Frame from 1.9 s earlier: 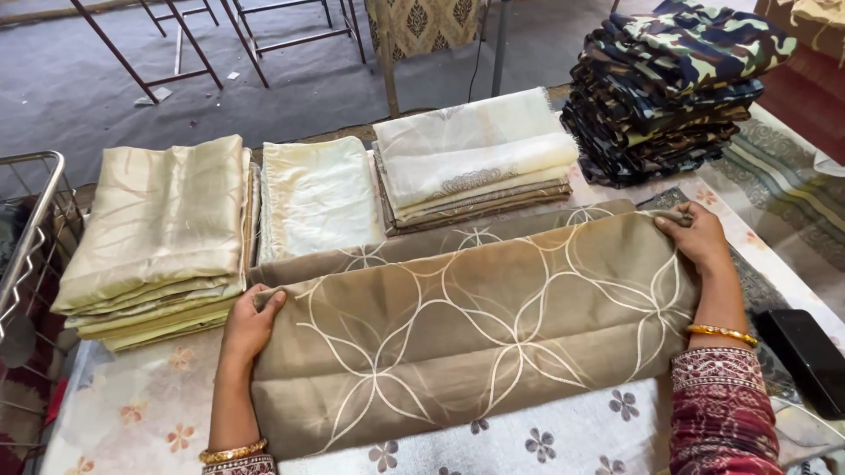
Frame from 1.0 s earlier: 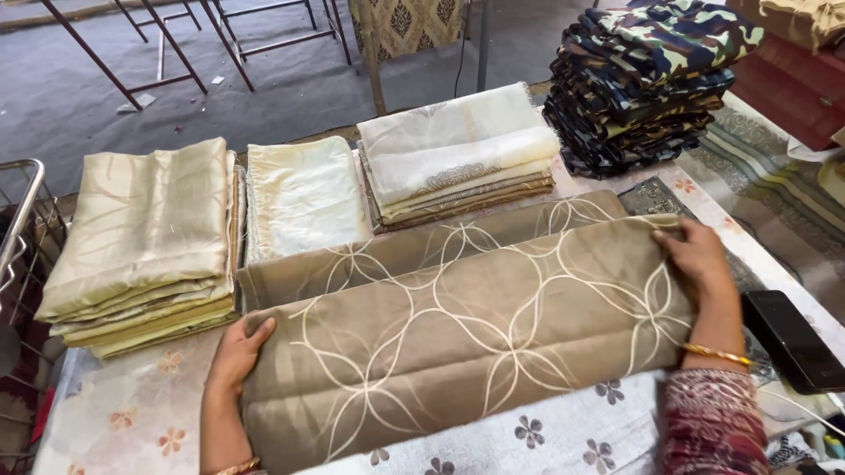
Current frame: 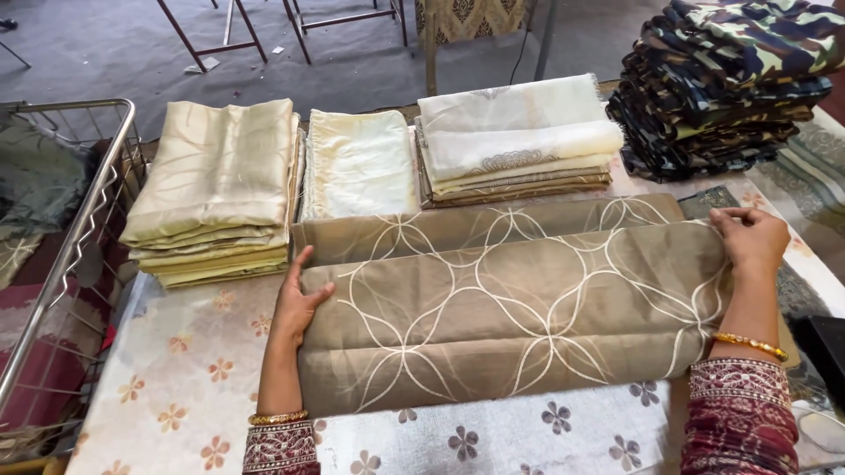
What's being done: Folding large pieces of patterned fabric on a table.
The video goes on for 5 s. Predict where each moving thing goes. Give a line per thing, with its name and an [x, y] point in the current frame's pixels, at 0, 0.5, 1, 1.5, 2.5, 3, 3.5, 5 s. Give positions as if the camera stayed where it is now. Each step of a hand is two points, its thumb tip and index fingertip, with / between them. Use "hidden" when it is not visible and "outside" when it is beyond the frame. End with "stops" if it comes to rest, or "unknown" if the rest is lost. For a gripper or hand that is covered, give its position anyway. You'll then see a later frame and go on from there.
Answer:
brown fabric with white floral line pattern: [507, 306] [496, 295] [491, 302] [501, 305] [489, 321] [500, 314] [495, 313] [492, 319]
left hand: [332, 286]/[309, 248] [315, 259]/[309, 233] [317, 299]/[291, 269] [315, 304]/[295, 267] [431, 344]/[423, 294] [433, 329]/[419, 281] [369, 308]/[352, 268] [298, 301]/[275, 274]
right hand: [709, 216]/[724, 211] [704, 195]/[714, 182] [678, 271]/[711, 232] [688, 270]/[723, 248] [555, 290]/[558, 251] [550, 288]/[552, 247] [607, 281]/[625, 245] [665, 242]/[681, 210]

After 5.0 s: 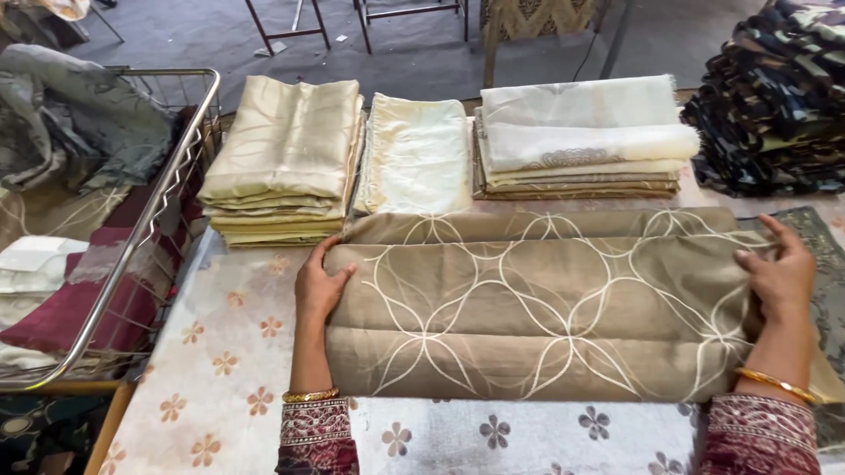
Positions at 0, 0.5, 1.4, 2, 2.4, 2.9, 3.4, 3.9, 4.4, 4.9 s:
brown fabric with white floral line pattern: [539, 307] [549, 314] [550, 310] [533, 296] [527, 297] [538, 305] [547, 295] [625, 174] [553, 286] [552, 295]
left hand: [353, 266]/[334, 239] [345, 260]/[344, 245] [351, 250]/[355, 241] [354, 228]/[349, 207] [361, 246]/[362, 225] [419, 223]/[421, 198] [391, 224]/[386, 221] [357, 167]/[364, 164] [391, 344]/[432, 331] [446, 334]/[464, 307]
right hand: [734, 251]/[757, 219] [762, 245]/[771, 233] [773, 245]/[776, 240] [745, 219]/[754, 201] [716, 215]/[719, 203] [676, 224]/[673, 205] [743, 215]/[754, 198] outside [829, 365]/[801, 339] [710, 342]/[705, 291]

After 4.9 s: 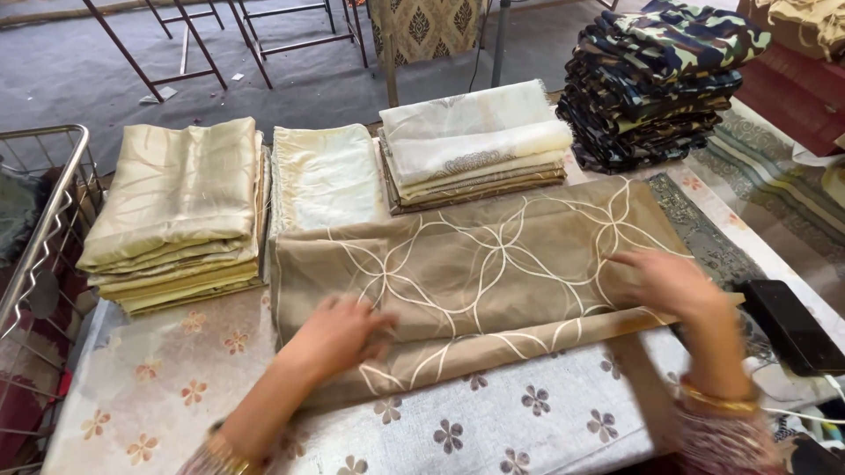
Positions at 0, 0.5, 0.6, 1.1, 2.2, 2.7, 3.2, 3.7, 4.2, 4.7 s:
brown fabric with white floral line pattern: [478, 290] [484, 287] [488, 286] [488, 285] [495, 288] [512, 276] [488, 331] [474, 341] stops
left hand: [385, 351]/[398, 320] [416, 290]/[403, 255] [393, 290]/[377, 255] [383, 406]/[396, 351] [349, 406]/[379, 361] [285, 358]/[307, 343] [199, 338]/[198, 306] [284, 307]/[270, 280] [444, 310]/[444, 273] [375, 281]/[365, 272]
right hand: [616, 301]/[603, 258] [532, 285]/[536, 248] [569, 275]/[577, 240] [649, 276]/[695, 248] [723, 248]/[726, 234] [717, 239]/[736, 209] [707, 183]/[715, 177] [623, 221]/[638, 207] [494, 296]/[488, 253] [571, 242]/[570, 218]

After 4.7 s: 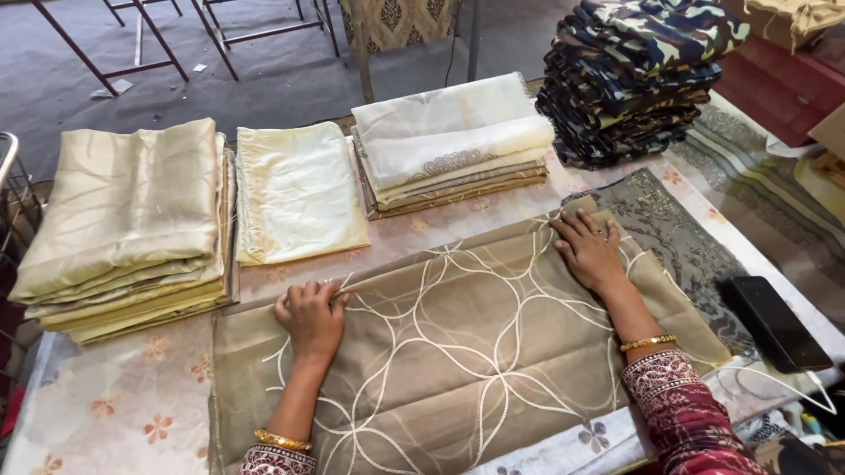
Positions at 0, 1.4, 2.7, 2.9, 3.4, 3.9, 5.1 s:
brown fabric with white floral line pattern: [462, 356] [450, 354] [386, 391] [394, 391] [394, 387] [358, 391] [343, 406]
left hand: [351, 296]/[340, 287] [502, 337]/[499, 287] [412, 304]/[418, 224] [358, 321]/[370, 245] [356, 291]/[347, 231] [267, 311]/[261, 247] [336, 367]/[328, 322]
right hand: [554, 246]/[553, 221] [610, 277]/[614, 248] [469, 430]/[438, 385] [495, 384]/[468, 314] [440, 414]/[417, 347] [380, 474]/[350, 397] [360, 440]/[339, 399]

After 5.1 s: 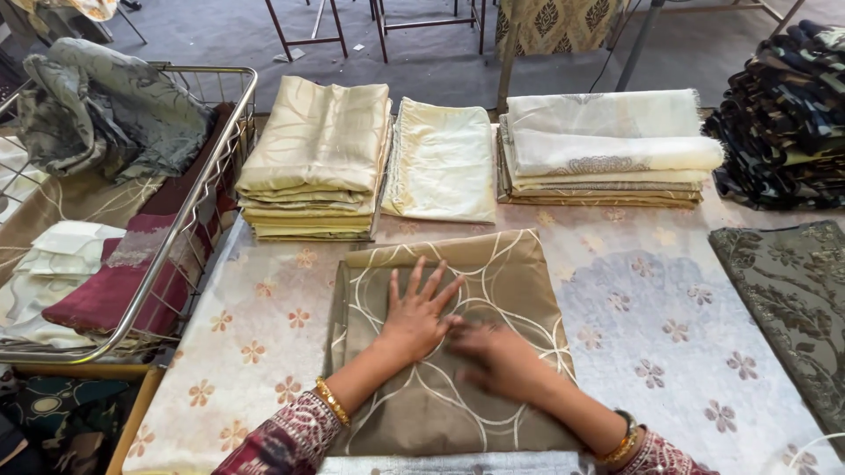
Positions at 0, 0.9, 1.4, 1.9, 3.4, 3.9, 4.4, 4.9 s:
brown fabric with white floral line pattern: [452, 346] [583, 298] [578, 302] [579, 311] [541, 335] [532, 332] [538, 327] [540, 326]
left hand: [452, 312]/[456, 271] [481, 377]/[520, 351] unknown
right hand: [461, 378]/[450, 338] [673, 290]/[719, 246] [615, 310]/[604, 240] [614, 269]/[603, 218] [594, 273]/[611, 245] [605, 270]/[619, 241] [622, 262]/[627, 249] [617, 318]/[604, 260]

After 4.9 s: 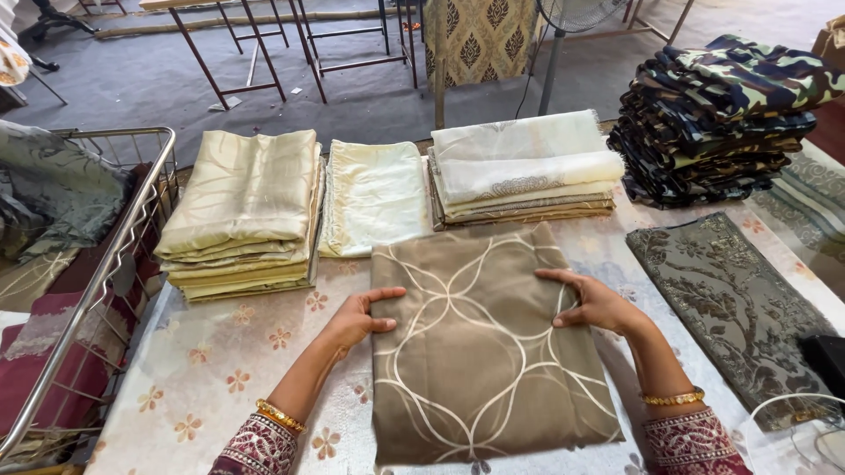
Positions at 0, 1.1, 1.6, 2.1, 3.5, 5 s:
brown fabric with white floral line pattern: [486, 346] [485, 299] [496, 301] [490, 304] [559, 233] [557, 255]
left hand: [396, 326]/[405, 290] [401, 321]/[411, 321] [474, 319]/[462, 286] [434, 294]/[423, 264] [461, 255]/[459, 228] [453, 264]/[461, 227]
right hand: [553, 326]/[534, 273] [584, 307]/[583, 311] [481, 326]/[475, 282] [529, 291]/[528, 258] [626, 233]/[628, 213] [537, 311]/[523, 256]

